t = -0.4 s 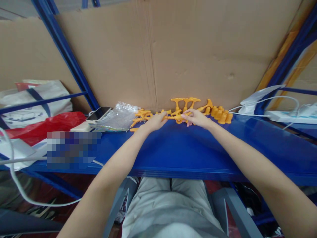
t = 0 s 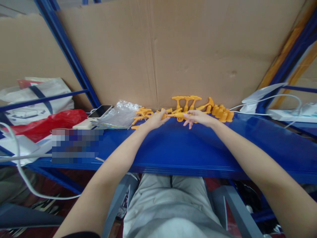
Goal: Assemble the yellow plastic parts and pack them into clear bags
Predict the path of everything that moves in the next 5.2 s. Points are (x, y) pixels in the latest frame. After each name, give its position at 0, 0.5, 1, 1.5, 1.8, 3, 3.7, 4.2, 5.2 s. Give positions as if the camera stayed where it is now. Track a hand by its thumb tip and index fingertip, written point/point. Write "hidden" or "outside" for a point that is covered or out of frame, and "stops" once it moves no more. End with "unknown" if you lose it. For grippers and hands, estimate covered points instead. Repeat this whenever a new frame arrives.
yellow T-handle corkscrew: (168, 115) (169, 115) (169, 116) (169, 116) (169, 116) (174, 112) (172, 112) stops
yellow plastic corkscrew sleeve: (180, 115) (181, 115) (181, 115) (181, 115) (180, 115) (178, 116) (172, 119) stops
left hand: (168, 118)/(167, 116) (169, 117)/(167, 117) (170, 118)/(167, 116) (171, 117)/(167, 116) (170, 118)/(167, 117) (148, 122)/(149, 121) (146, 130)/(147, 125) (144, 128)/(149, 124) (150, 128)/(152, 128)
right hand: (180, 115)/(183, 118) (182, 117)/(183, 114) (182, 108)/(185, 119) (181, 108)/(184, 114) (180, 117)/(183, 114) (174, 114)/(177, 108) (197, 105)/(198, 105) (208, 108)/(209, 105) (211, 103)/(213, 101)

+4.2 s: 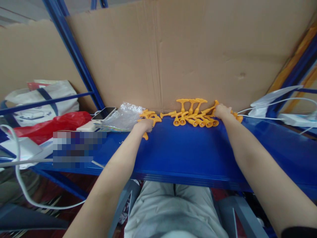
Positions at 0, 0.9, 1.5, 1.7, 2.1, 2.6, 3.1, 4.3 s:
yellow T-handle corkscrew: (157, 120) (158, 119) (160, 119) (160, 119) (164, 118) (172, 123) (172, 125) (168, 124)
left hand: (147, 130)/(152, 127) (153, 131)/(156, 131) (155, 128)/(160, 128) (156, 128)/(159, 129) (163, 120)/(166, 120) (172, 125)/(176, 127) (168, 126)/(174, 122) (162, 124)/(161, 123)
right hand: (214, 111)/(214, 108) (217, 106)/(219, 104) (219, 107)/(225, 100) (220, 106)/(224, 100) (218, 108)/(223, 102) (217, 109)/(219, 107) (217, 109)/(218, 107) (216, 104)/(218, 102)

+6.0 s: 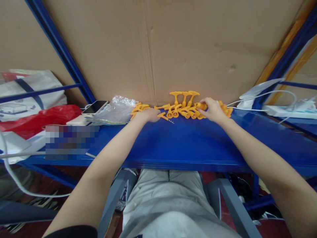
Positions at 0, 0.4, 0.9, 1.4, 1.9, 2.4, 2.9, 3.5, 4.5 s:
yellow T-handle corkscrew: (163, 116) (168, 119) (172, 118) (165, 118) (162, 117) (167, 109) (167, 111) (169, 116) (166, 114)
yellow plastic corkscrew sleeve: (202, 106) (198, 111) (195, 115) (195, 115) (195, 114) (192, 113) (192, 112) (184, 115) (180, 114)
left hand: (159, 118)/(160, 116) (168, 120)/(171, 114) (173, 119)/(175, 114) (159, 121)/(165, 118) (156, 116)/(159, 115) (164, 111)/(166, 108) (165, 114)/(166, 110) (167, 117)/(168, 114) (169, 116)/(165, 111)
right hand: (198, 109)/(198, 105) (195, 114)/(193, 110) (193, 117)/(190, 113) (193, 117)/(190, 114) (193, 116)/(190, 114) (188, 116)/(186, 112) (189, 114)/(186, 110) (184, 117)/(179, 112) (182, 108)/(180, 113)

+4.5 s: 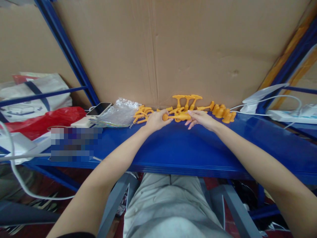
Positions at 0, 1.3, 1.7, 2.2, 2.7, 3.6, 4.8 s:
yellow T-handle corkscrew: (169, 117) (170, 117) (169, 116) (170, 116) (170, 116) (176, 112) (172, 113)
yellow plastic corkscrew sleeve: (183, 117) (185, 115) (185, 115) (184, 115) (184, 115) (180, 116) (173, 118)
left hand: (171, 119)/(168, 114) (172, 118)/(168, 114) (172, 118)/(167, 114) (172, 118)/(168, 114) (172, 118)/(169, 113) (152, 123)/(158, 120) (152, 121)/(151, 116)
right hand: (185, 111)/(183, 116) (187, 108)/(189, 122) (184, 119)/(185, 112) (184, 114)/(187, 117) (184, 110)/(188, 115) (177, 113)/(179, 108) (175, 116)/(174, 117)

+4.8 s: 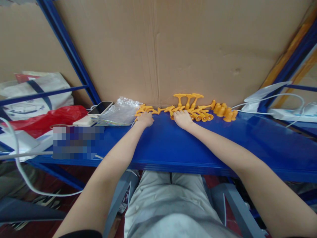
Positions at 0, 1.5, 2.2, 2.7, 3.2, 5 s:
left hand: (153, 120)/(152, 115) (161, 123)/(169, 121) (163, 124)/(167, 124) (163, 125)/(166, 123) (163, 124)/(165, 124) (163, 125)/(162, 126)

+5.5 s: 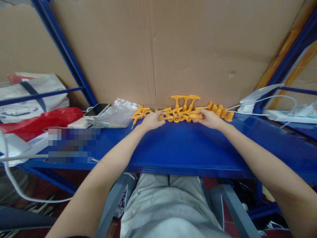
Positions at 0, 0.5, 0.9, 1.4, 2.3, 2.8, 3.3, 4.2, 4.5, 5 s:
yellow T-handle corkscrew: (165, 118) (166, 119) (170, 119) (169, 118) (169, 119) stops
yellow plastic corkscrew sleeve: (197, 116) (189, 117) (187, 118) (183, 117) (182, 119) (183, 119) (182, 119) (183, 118) (183, 119) (179, 121)
left hand: (162, 122)/(163, 117) (165, 122)/(165, 117) (170, 122)/(171, 117) (170, 121)/(168, 118) (171, 122)/(168, 118) (171, 122)/(168, 119) (172, 122)/(168, 119) (171, 121)/(169, 118) (173, 122)/(170, 120) (173, 123)/(169, 120)
right hand: (195, 119)/(194, 115) (187, 120)/(186, 116) (183, 121)/(181, 117) (186, 119)/(185, 117) (183, 118)/(187, 121) (183, 123)/(187, 117) (184, 118)/(188, 121) (178, 123)/(180, 123) (179, 124)/(185, 125) (181, 122)/(182, 123)

